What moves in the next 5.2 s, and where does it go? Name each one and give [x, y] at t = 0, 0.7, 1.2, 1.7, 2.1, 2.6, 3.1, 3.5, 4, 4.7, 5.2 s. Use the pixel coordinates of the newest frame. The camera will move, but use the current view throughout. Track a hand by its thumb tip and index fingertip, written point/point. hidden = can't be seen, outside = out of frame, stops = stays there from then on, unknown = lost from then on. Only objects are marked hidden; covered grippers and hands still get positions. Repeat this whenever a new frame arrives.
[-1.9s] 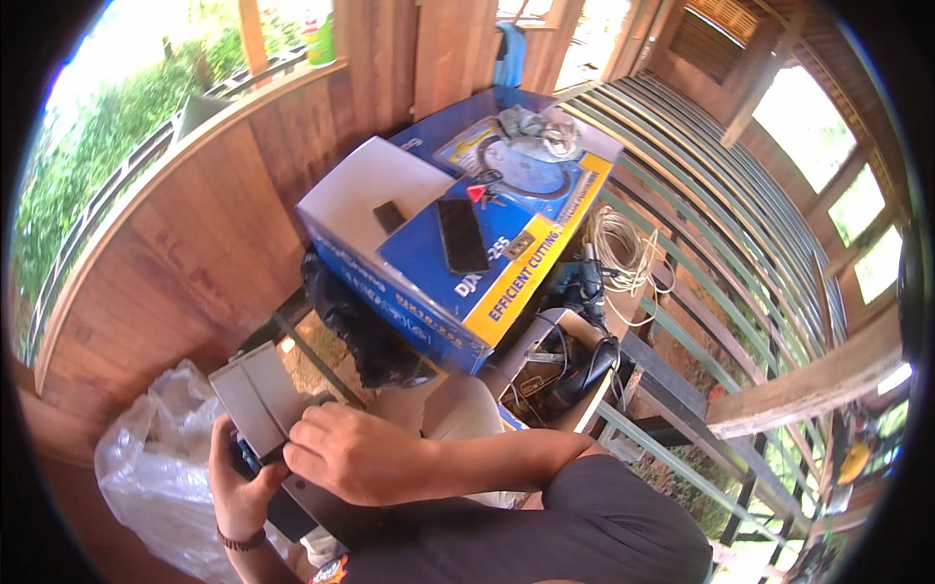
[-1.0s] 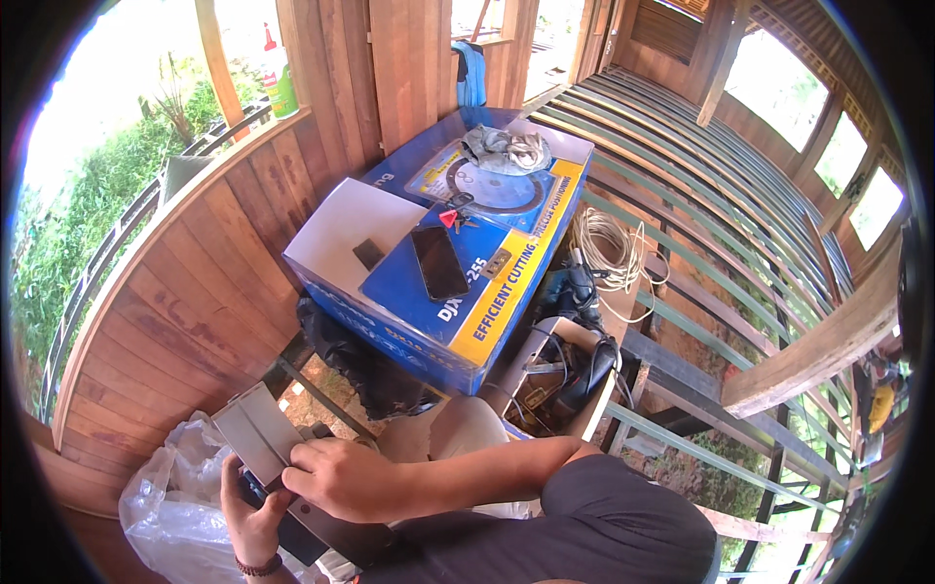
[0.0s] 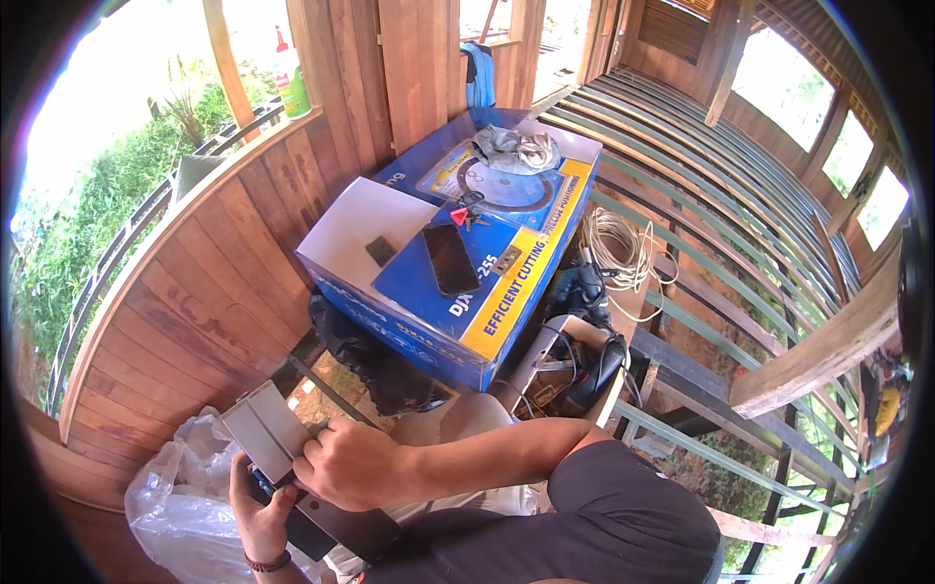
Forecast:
blue and silver electric planer: [295, 489] [300, 483] [303, 490] [265, 475] [259, 461] [233, 494] [262, 479] [297, 462] [320, 460] [327, 465] [329, 466]
metal T-handle socket wrench: hidden hidden hidden [549, 464] [549, 464] [533, 478] [517, 467] [495, 452] [441, 410] [326, 467] [323, 477]
left hand: [292, 488]/[262, 450] [301, 489]/[267, 453] [295, 488]/[261, 452] [230, 483]/[220, 443] [214, 465]/[210, 438] [195, 493]/[192, 468] [225, 473]/[213, 435] [264, 470]/[248, 433] [309, 461]/[273, 421] [321, 466]/[275, 426] [321, 468]/[276, 430]
right hand: [315, 485]/[313, 463] [314, 488]/[318, 476] [314, 487]/[313, 472] [273, 496]/[276, 471] [273, 486]/[286, 466] [523, 496]/[528, 480] [520, 483]/[520, 478] [545, 468]/[551, 465] [465, 419]/[458, 408] [369, 465]/[338, 461] [366, 476]/[336, 455]

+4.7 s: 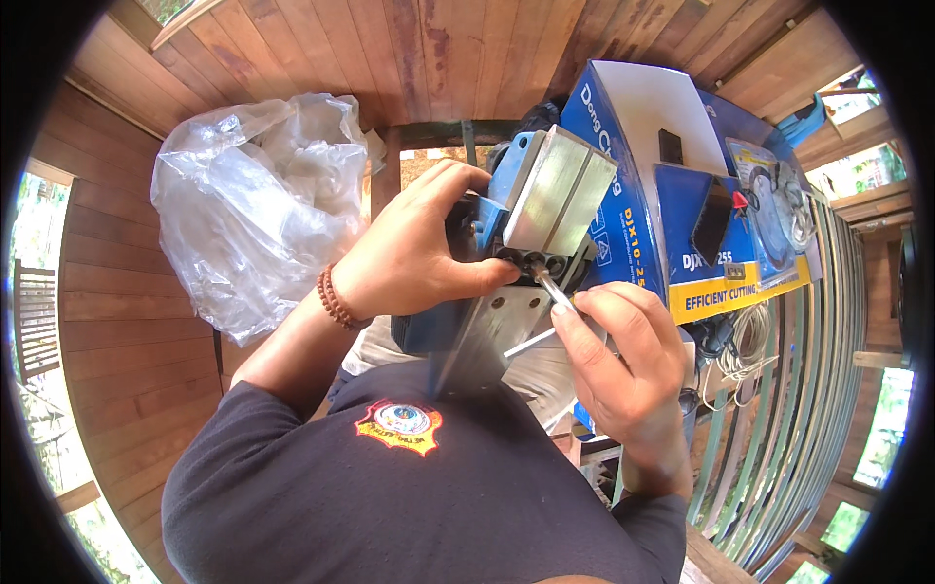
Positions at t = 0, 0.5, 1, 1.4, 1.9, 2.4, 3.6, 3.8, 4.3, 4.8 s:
metal T-handle socket wrench: [562, 305] [555, 315] [561, 320] [564, 314] [567, 328] [559, 321] [560, 310] [560, 317] [559, 304] [569, 307]
right hand: [569, 329]/[567, 305] [553, 335]/[561, 293] [541, 324]/[551, 281] [526, 321]/[542, 272] [536, 309]/[558, 263] [548, 322]/[550, 280] [560, 318]/[570, 281] [570, 323]/[571, 287] [551, 318]/[562, 282] [558, 302]/[577, 262]

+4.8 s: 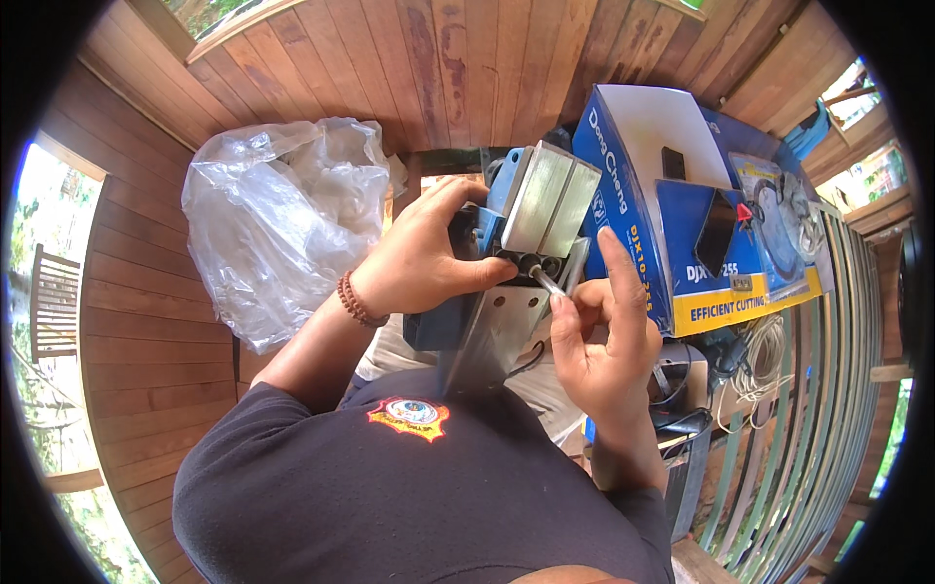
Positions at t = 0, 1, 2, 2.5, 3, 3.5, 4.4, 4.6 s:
metal T-handle socket wrench: [555, 292] [553, 296] [553, 311] [557, 300] [557, 302] [558, 299] [564, 301] [567, 300]
right hand: [554, 300]/[569, 261] [556, 306]/[565, 265] [547, 332]/[565, 287] [542, 323]/[574, 266] [545, 315]/[588, 253] [576, 322]/[581, 280] [552, 315]/[586, 254] [559, 327]/[570, 273]

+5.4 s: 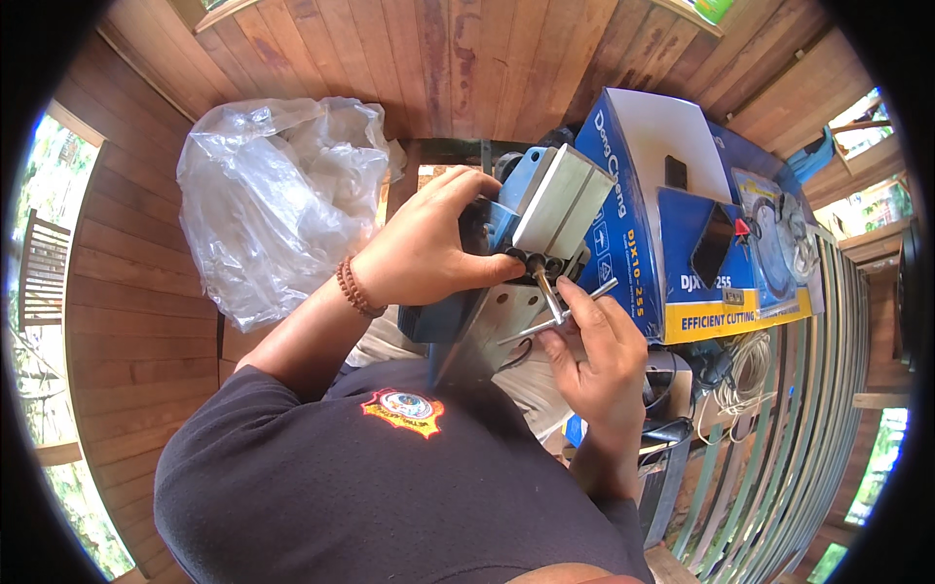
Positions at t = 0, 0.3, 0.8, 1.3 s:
right hand: [545, 330]/[561, 282] [548, 311]/[572, 281] [574, 299]/[600, 251] [574, 330]/[573, 286]

